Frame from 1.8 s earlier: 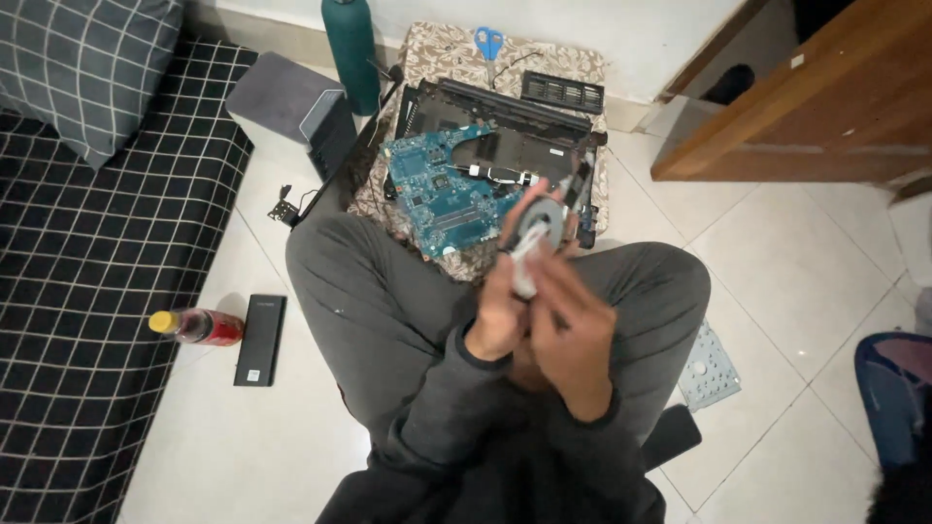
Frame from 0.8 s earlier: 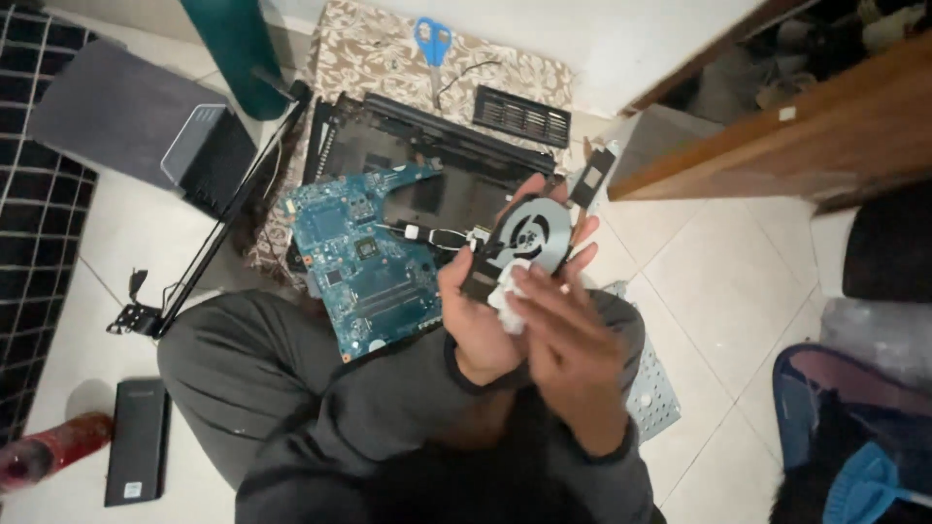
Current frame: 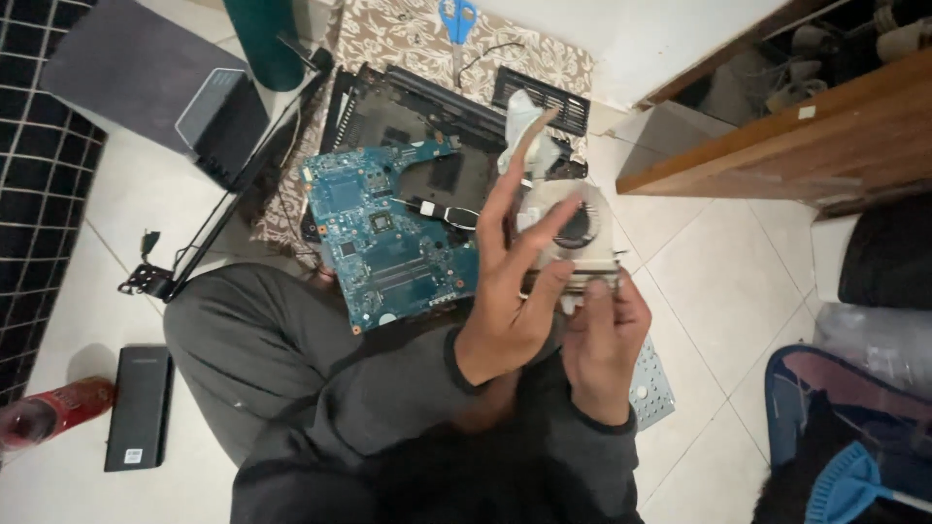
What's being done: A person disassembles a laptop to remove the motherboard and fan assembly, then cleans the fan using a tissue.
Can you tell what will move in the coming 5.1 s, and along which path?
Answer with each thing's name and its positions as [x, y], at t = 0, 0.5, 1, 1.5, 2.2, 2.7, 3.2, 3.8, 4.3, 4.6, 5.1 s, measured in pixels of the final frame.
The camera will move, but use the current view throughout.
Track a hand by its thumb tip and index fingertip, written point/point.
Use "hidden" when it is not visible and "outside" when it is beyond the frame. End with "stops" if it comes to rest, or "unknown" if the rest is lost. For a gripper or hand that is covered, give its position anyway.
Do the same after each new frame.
laptop fan and heatsink assembly: [562, 221] [568, 234] [573, 238] [573, 239] [575, 259] [561, 303] [561, 319] [553, 317] [571, 312] [567, 307] [560, 320]
crumpled white tissue: [569, 301] [585, 311] [686, 260] [582, 253] [570, 274] [602, 301] [619, 347] [599, 359] [599, 373] [618, 371] [611, 383]
left hand: [569, 252]/[580, 193] [573, 251]/[584, 272] [571, 273]/[593, 210] [562, 302]/[584, 207] [544, 311]/[599, 228] [528, 324]/[575, 255] [522, 334]/[584, 254] [524, 323]/[566, 270] [563, 323]/[577, 286] [564, 313]/[585, 220] [566, 394]/[592, 251]
right hand: [599, 282]/[582, 262] [599, 289]/[602, 275] [681, 298]/[696, 264] [605, 265]/[598, 259] [580, 299]/[569, 286] [613, 317]/[622, 300] [617, 340]/[623, 326] [585, 349]/[597, 320] [593, 363]/[603, 346] [597, 346]/[613, 327] [561, 368]/[586, 352]

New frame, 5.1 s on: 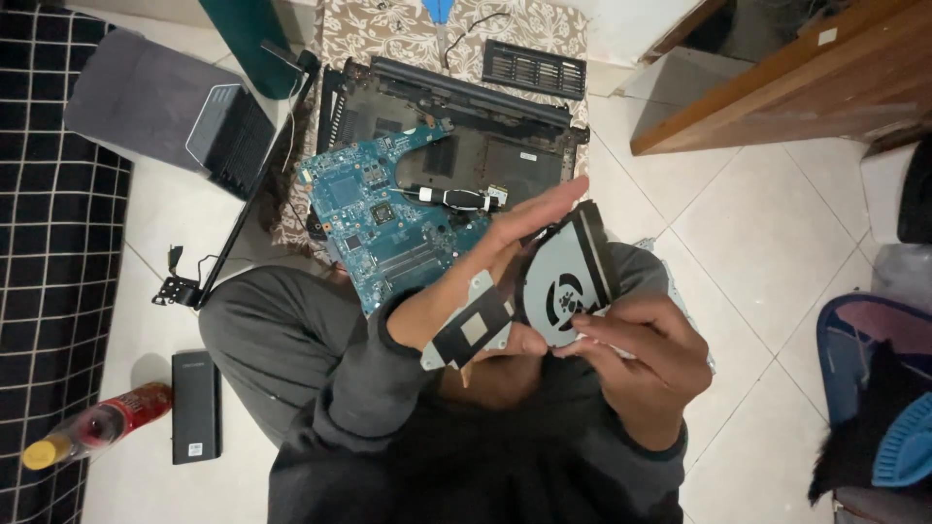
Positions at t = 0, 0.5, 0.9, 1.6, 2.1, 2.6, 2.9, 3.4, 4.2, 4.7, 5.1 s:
laptop fan and heatsink assembly: [548, 285] [552, 284] [584, 265] [526, 242] [510, 220] [493, 208] [491, 208] [449, 191] [482, 216] [473, 229] [487, 238]
crumpled white tissue: [612, 346] [610, 349] [650, 334] [598, 316] [620, 241] [553, 250] [619, 274] [552, 266] [588, 263] [592, 244] [555, 291]
left hand: [551, 361]/[564, 209] [529, 356]/[568, 201] [548, 328]/[544, 172] [528, 272]/[519, 270] [538, 252]/[522, 221] [522, 226]/[505, 214] [515, 230]/[496, 238] [482, 199]/[457, 223] [497, 239]/[476, 238] [493, 258]/[476, 248] [493, 261]/[496, 262]
right hand: [560, 335]/[584, 317] [623, 329]/[638, 323] [683, 294]/[677, 290] [610, 270]/[609, 284] [628, 227]/[638, 230] [569, 271]/[544, 266] [633, 284]/[645, 248] [576, 271]/[576, 249] [597, 262]/[599, 249] [578, 275]/[604, 230] [569, 288]/[565, 270]

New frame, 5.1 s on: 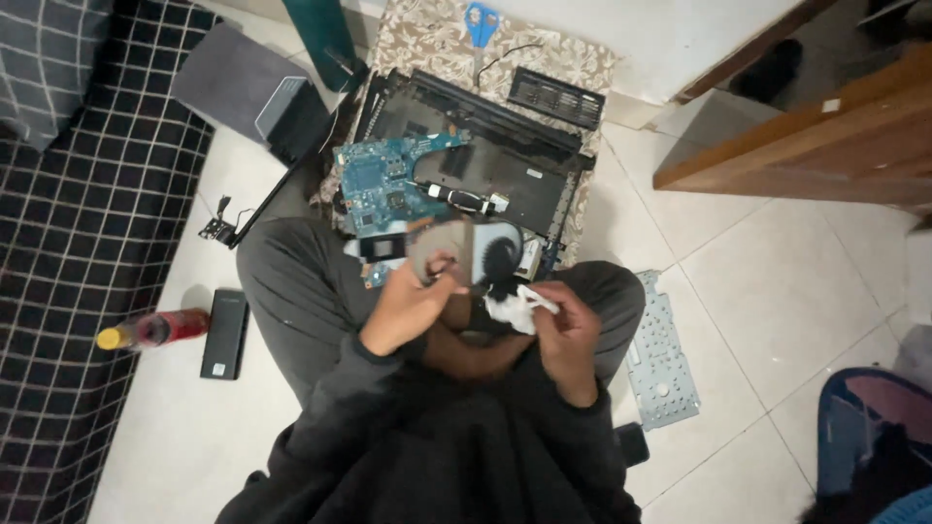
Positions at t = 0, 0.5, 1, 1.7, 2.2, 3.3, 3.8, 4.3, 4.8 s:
laptop fan and heatsink assembly: [460, 252] [475, 247] [472, 244] [481, 284] [475, 318] [478, 328] [473, 333] stops
crumpled white tissue: [517, 307] [555, 332] [565, 292] [555, 294] [570, 308] [535, 286] [532, 321] [527, 327] [525, 328]
left hand: [461, 271]/[464, 273] [469, 252]/[468, 255] [469, 255]/[468, 247] [484, 301]/[474, 275] [457, 285]/[485, 294] [456, 294]/[487, 286] [454, 303]/[481, 295] [453, 297]/[468, 304] [450, 299]/[469, 299]
right hand: [529, 307]/[529, 292] [562, 313]/[543, 305] [555, 288]/[565, 276] [545, 291]/[550, 280] [562, 302]/[576, 285] [542, 283]/[528, 268] [514, 302]/[505, 280] [507, 306]/[502, 288] [510, 309]/[502, 290]

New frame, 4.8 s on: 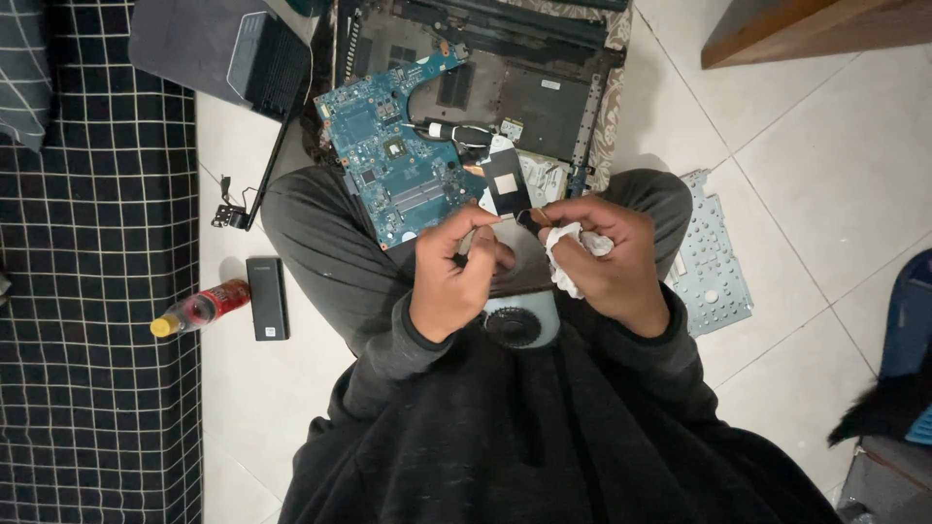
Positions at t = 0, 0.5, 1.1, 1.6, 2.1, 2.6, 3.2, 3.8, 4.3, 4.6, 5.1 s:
laptop fan and heatsink assembly: [515, 271] [515, 270] [513, 269] [512, 270] [511, 272] [511, 272] [512, 271] [510, 266] [491, 256] hidden hidden
crumpled white tissue: [574, 253] [575, 256] [576, 255] [574, 257] [571, 259] [569, 260] [570, 259] [577, 246] [530, 206] [568, 219] [555, 123]
left hand: [483, 233]/[504, 230] [485, 229]/[508, 237] [481, 236]/[506, 235] [472, 232]/[502, 234] [479, 240]/[503, 242] [480, 240]/[500, 251] [481, 238]/[501, 247] [448, 239]/[497, 212] [463, 212]/[473, 184] [472, 273]/[463, 243] [471, 239]/[467, 205]
right hand: [554, 234]/[541, 213] [556, 235]/[544, 217] [552, 237]/[543, 219] [554, 236]/[543, 218] [550, 239]/[540, 221] [547, 239]/[538, 221] [550, 239]/[540, 221] [555, 223]/[542, 212] [537, 180]/[520, 189] [576, 200]/[562, 196] [564, 124]/[562, 107]

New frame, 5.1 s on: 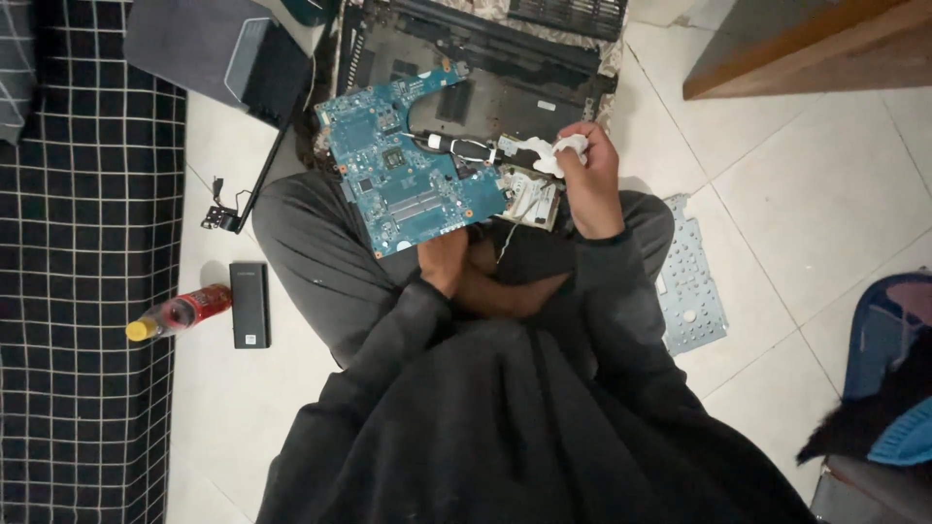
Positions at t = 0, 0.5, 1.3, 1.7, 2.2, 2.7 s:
laptop fan and heatsink assembly: hidden hidden [516, 302] [482, 339] [458, 316] [457, 296]
crumpled white tissue: [555, 153] [551, 128] [587, 172] [618, 129] [454, 43] [385, 57]
left hand: [463, 257]/[460, 224] [478, 263]/[487, 253] [492, 358]/[523, 340] [445, 373]/[471, 369] [423, 361]/[451, 345] [437, 342]/[455, 329]
right hand: [562, 153]/[561, 137] [556, 139]/[563, 100] [609, 175]/[604, 159] [653, 131]/[658, 109] [482, 32]/[477, 9] [495, 93]/[502, 51]

